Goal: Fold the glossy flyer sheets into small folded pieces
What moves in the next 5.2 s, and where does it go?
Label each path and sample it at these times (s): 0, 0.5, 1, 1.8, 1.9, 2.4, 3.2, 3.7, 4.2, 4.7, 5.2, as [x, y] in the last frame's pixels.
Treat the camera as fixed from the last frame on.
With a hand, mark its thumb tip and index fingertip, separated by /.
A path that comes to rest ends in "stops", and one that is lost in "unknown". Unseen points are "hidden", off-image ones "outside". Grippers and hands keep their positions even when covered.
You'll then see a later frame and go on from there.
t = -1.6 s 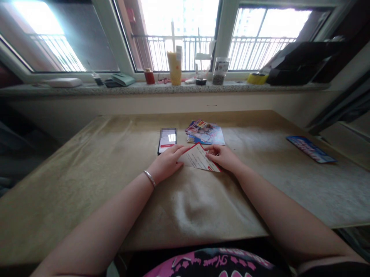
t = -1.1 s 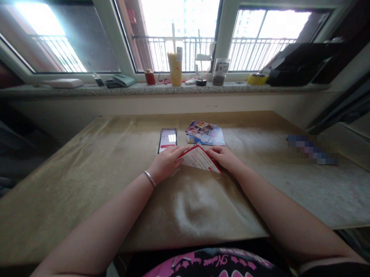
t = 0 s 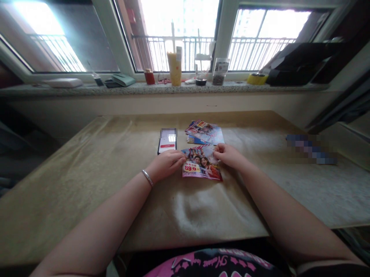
glossy colorful flyer sheet: [201, 163] [202, 165] [201, 165] [199, 164] [199, 164] [198, 162] [195, 161] [194, 160] stops
left hand: [185, 159]/[186, 163] [190, 171]/[193, 164] [191, 172]/[198, 169] [194, 178]/[197, 165] [194, 181]/[197, 165] [188, 172]/[193, 166] [190, 183]/[198, 167] [189, 183]/[194, 169] [190, 175]/[187, 172] [191, 167]/[185, 173] [187, 165]/[183, 169]
right hand: [214, 155]/[216, 155] [213, 158]/[214, 152] [213, 155]/[211, 153] [212, 158]/[216, 160] [212, 157]/[216, 160] [213, 158]/[210, 154] [207, 177]/[198, 169] [203, 173]/[199, 173] [203, 168]/[200, 172] [202, 168]/[201, 172] [202, 167]/[198, 167]

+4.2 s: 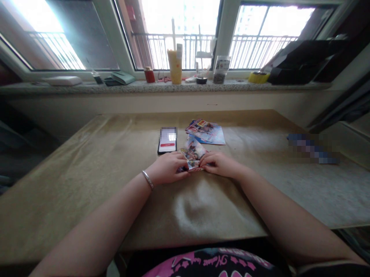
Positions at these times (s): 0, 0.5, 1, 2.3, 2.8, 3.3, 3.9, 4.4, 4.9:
left hand: [190, 174]/[187, 171] [191, 166]/[185, 172] [188, 164]/[183, 168] [185, 162]/[184, 162] [183, 164]/[185, 166] [192, 167]/[190, 168] [194, 168]/[192, 168] [194, 170]/[199, 165] [197, 173]/[199, 166]
right hand: [204, 167]/[200, 171] [202, 167]/[201, 171] [202, 166]/[199, 166] [200, 165]/[195, 164] [200, 165]/[195, 163] [200, 166]/[194, 163] [206, 163]/[203, 164] [208, 163]/[204, 165] [211, 162]/[206, 165]

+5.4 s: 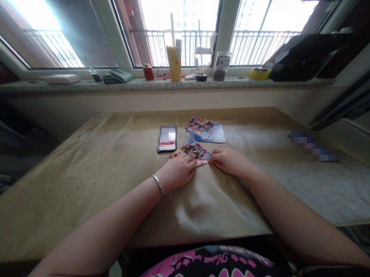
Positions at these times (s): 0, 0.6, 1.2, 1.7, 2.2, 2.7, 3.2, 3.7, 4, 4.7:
left hand: [195, 172]/[198, 165] [196, 172]/[200, 164] [195, 172]/[201, 164] [195, 171]/[201, 165] [194, 171]/[202, 164] [195, 171]/[202, 165] [195, 171]/[203, 164] [197, 170]/[203, 166] [196, 170]/[200, 168] [186, 167]/[192, 173]
right hand: [213, 161]/[209, 164] [209, 164]/[204, 165] [211, 164]/[209, 167] [217, 161]/[215, 164] [224, 159]/[220, 163] [217, 160]/[211, 161] [208, 166]/[202, 166] stops

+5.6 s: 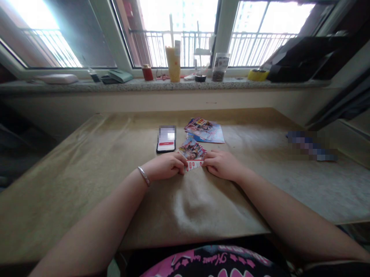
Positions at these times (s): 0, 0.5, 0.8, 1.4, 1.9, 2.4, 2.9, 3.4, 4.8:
glossy colorful flyer sheet: [194, 155] [193, 156] [194, 154] [195, 152] [195, 152] [195, 153] [195, 153] [195, 153] [199, 163]
left hand: [179, 168]/[183, 177] [171, 169]/[179, 176] [179, 166]/[183, 167] [189, 171]/[197, 165] [187, 170]/[190, 170] [183, 170]/[184, 171] [180, 170]/[179, 174] [180, 167]/[180, 171] [190, 170]/[191, 157]
right hand: [207, 165]/[202, 167] [208, 166]/[203, 168] [209, 164]/[206, 166] [203, 166]/[197, 165] [205, 166]/[199, 166] [214, 161]/[210, 166] [222, 159]/[218, 164] [224, 157]/[221, 163] [209, 163]/[204, 156]

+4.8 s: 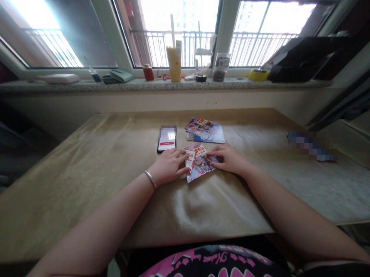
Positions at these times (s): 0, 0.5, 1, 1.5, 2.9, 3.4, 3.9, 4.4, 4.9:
glossy colorful flyer sheet: [199, 162] [200, 161] [200, 160] [200, 159] [205, 156] [206, 156] [209, 156] [202, 158] [202, 158]
left hand: [191, 170]/[191, 157] [189, 168]/[194, 163] [191, 174]/[195, 162] [190, 172]/[195, 165] [188, 172]/[198, 164] [189, 171]/[197, 165] [192, 176]/[200, 162] [192, 176]/[200, 163] [193, 176]/[199, 165]
right hand: [210, 163]/[205, 156] [209, 169]/[203, 159] [211, 173]/[200, 162] [209, 171]/[206, 171] [210, 156]/[212, 158] [210, 157]/[212, 157] [214, 156]/[216, 157] [203, 159]/[206, 159] [205, 158]/[206, 159]

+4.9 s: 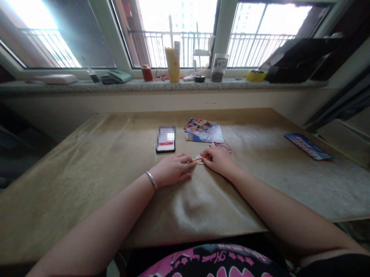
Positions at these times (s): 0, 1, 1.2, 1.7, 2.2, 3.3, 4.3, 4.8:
left hand: [191, 176]/[198, 165] [189, 170]/[198, 164] [190, 168]/[199, 164] [187, 168]/[195, 165] [185, 166]/[192, 165] [178, 165]/[186, 166] [184, 167]/[191, 165] [184, 167]/[190, 166]
right hand: [203, 158]/[204, 159] [203, 158]/[204, 158] [203, 157]/[204, 158] [203, 157]/[204, 158] [203, 157]/[204, 158] [203, 157]/[204, 159] [199, 163]/[192, 164] [201, 163]/[196, 165]

